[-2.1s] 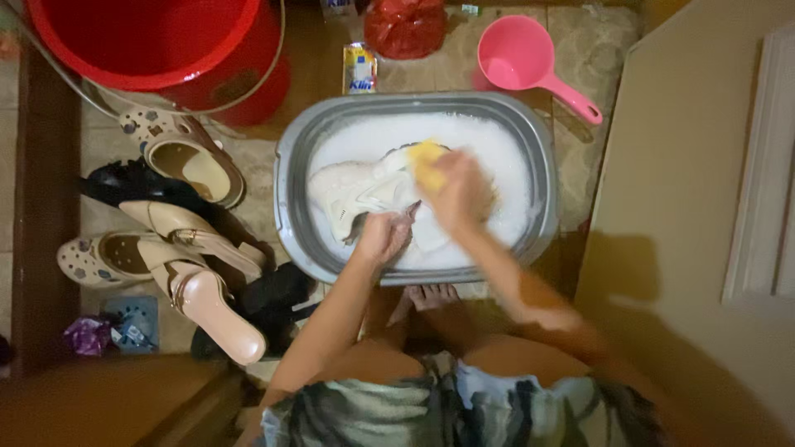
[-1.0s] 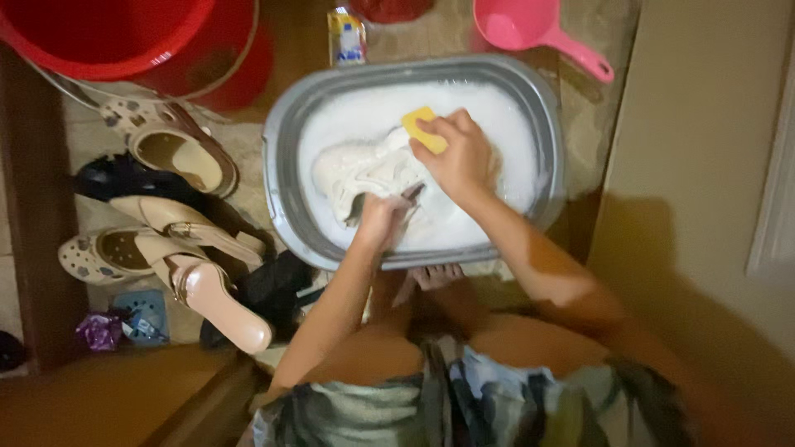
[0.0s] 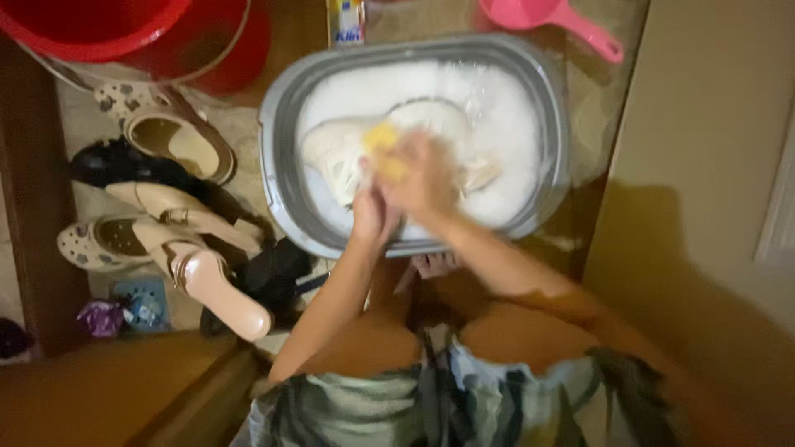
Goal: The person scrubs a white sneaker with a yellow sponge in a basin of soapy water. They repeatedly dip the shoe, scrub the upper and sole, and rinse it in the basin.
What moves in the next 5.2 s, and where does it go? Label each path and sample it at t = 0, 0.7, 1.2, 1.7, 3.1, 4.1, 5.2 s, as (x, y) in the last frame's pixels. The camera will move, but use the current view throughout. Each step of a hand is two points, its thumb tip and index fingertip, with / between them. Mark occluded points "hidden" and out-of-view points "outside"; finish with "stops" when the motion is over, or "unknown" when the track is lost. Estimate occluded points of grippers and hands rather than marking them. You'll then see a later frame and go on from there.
white sneaker: (395, 139) (404, 141) (396, 157) (386, 149) (392, 144) (419, 150) (432, 143)
yellow sponge: (384, 149) (381, 170) (434, 106) (472, 115) (365, 187) (465, 102) (472, 86)
left hand: (367, 174)/(389, 161) (362, 160)/(404, 144) (367, 171)/(396, 157) (353, 160)/(354, 152) (419, 181)/(407, 166) (442, 171)/(439, 163) (428, 190)/(423, 182)
right hand: (383, 175)/(385, 154) (383, 197)/(381, 183) (438, 117)/(446, 108) (468, 114)/(477, 96) (364, 211)/(358, 199) (454, 141)/(453, 115) (461, 118)/(481, 84)

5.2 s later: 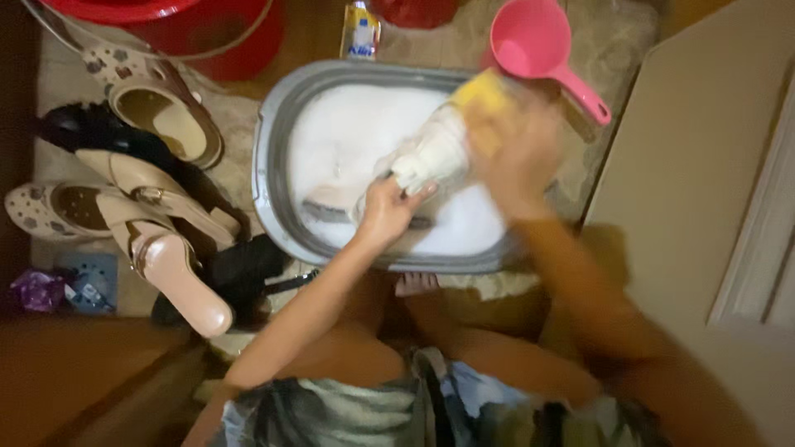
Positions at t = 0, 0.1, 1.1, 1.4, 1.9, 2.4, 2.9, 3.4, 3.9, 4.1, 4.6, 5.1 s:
white sneaker: (431, 151) (426, 155) (379, 178) (379, 183) (389, 169) (384, 179) (385, 170) (373, 160) (368, 167) (368, 164) (362, 166) (366, 157)
yellow sponge: (482, 102) (518, 70) (402, 158) (392, 167) (383, 188) (421, 144) (439, 104) (424, 129) (384, 148) (370, 147) (379, 191) (360, 148)
left hand: (421, 196)/(417, 188) (422, 195)/(420, 182) (341, 157)/(357, 181) (345, 160)/(350, 179) (342, 163)/(352, 184) (346, 162)/(352, 189) (340, 156)/(346, 178) (330, 146)/(335, 162) (320, 155)/(336, 152) (322, 157)/(336, 149) (316, 159)/(331, 159) (320, 160)/(330, 155)
right hand: (467, 130)/(491, 101) (493, 102)/(512, 82) (397, 172)/(399, 163) (386, 196)/(390, 183) (392, 211)/(391, 203) (418, 165)/(419, 162) (433, 128)/(444, 121) (426, 148)/(432, 137) (384, 171)/(388, 153) (371, 168)/(369, 157) (372, 208)/(375, 192) (347, 172)/(349, 161)

